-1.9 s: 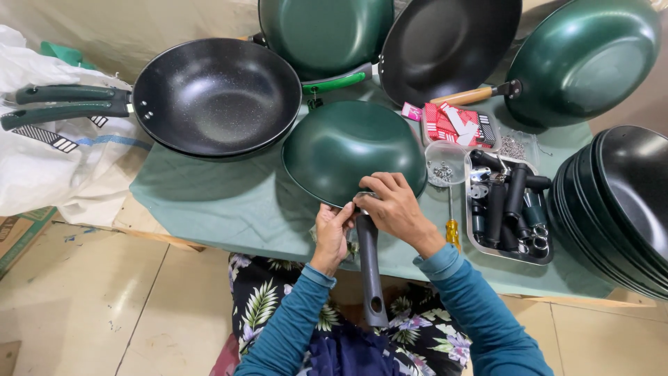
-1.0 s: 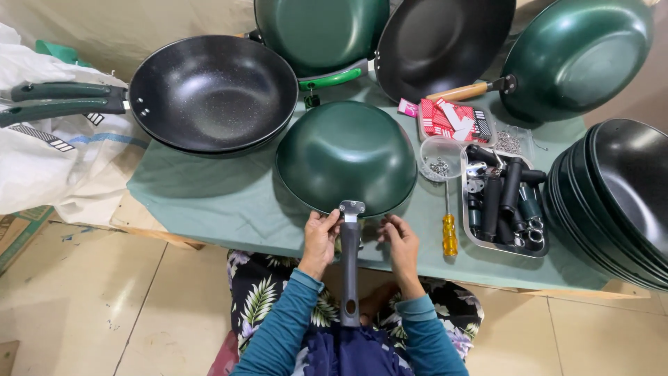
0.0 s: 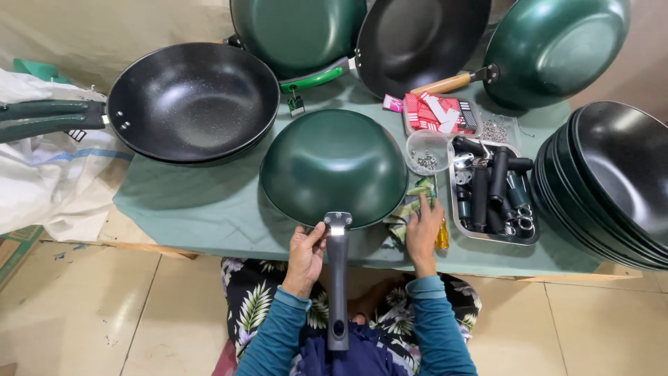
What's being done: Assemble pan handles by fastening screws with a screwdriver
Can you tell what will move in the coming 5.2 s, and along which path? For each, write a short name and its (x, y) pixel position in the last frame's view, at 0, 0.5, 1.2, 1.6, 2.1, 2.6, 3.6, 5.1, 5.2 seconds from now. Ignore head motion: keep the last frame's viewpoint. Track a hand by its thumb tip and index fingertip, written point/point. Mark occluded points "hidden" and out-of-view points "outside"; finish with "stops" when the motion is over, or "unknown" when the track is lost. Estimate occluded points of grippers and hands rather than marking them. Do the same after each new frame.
green wok with black interior and dark green handle: (334, 169) (331, 172) (350, 197) (353, 187) (350, 176) (351, 188) stops
yellow-handled screwdriver: (441, 225) (441, 225) (441, 225) (441, 225) (441, 225) (441, 225) (441, 225) (364, 210) (342, 196)
green and white patterned cloth: (408, 212) (404, 238) (404, 238) (404, 238) (404, 238) hidden hidden hidden hidden
left hand: (323, 223)/(314, 222) (311, 225)/(302, 223) (256, 241)/(252, 211) (264, 217)/(263, 207) (274, 209)/(266, 195) (285, 212)/(285, 205) (427, 253)/(440, 245) (352, 231)/(359, 208) (327, 216)/(327, 195)
right hand: (413, 213)/(422, 194) (405, 181)/(404, 161) (427, 194)/(414, 179) (425, 142)/(420, 136) (430, 180)/(440, 159) (433, 190)/(436, 172) (453, 244)/(453, 233) (396, 226)/(391, 212) (378, 208)/(370, 195)

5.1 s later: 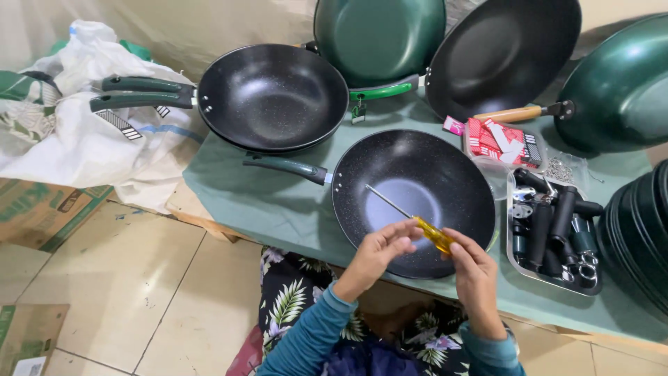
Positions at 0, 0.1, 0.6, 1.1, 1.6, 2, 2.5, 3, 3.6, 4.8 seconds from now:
yellow-handled screwdriver: (421, 223) (401, 207) (389, 188) (388, 185) (389, 182) (386, 182) stops
left hand: (410, 241)/(419, 221) (385, 223)/(388, 202) (315, 194)/(315, 187) (336, 179)/(333, 180) (338, 177)/(336, 177) (336, 177)/(334, 178) (332, 177)/(329, 177) stops
right hand: (452, 246)/(447, 231) (436, 224)/(429, 211) (423, 192)/(416, 184) (423, 189)/(414, 181) (423, 186)/(423, 171) (424, 191)/(422, 173) (426, 183)/(425, 175) (424, 180)/(422, 176) (419, 185)/(421, 172) (418, 185)/(420, 177)

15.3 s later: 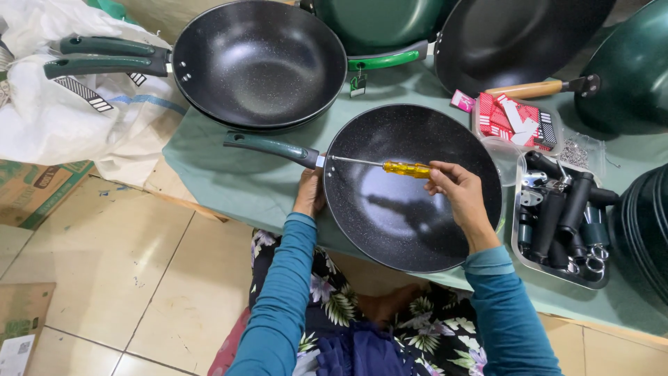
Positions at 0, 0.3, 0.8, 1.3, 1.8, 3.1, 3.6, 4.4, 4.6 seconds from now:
left hand: (333, 159)/(331, 155) (331, 159)/(331, 156) (330, 159)/(330, 156) (330, 158)/(331, 156) (330, 158)/(330, 156) (326, 167)/(323, 168) (322, 173)/(323, 170) stops

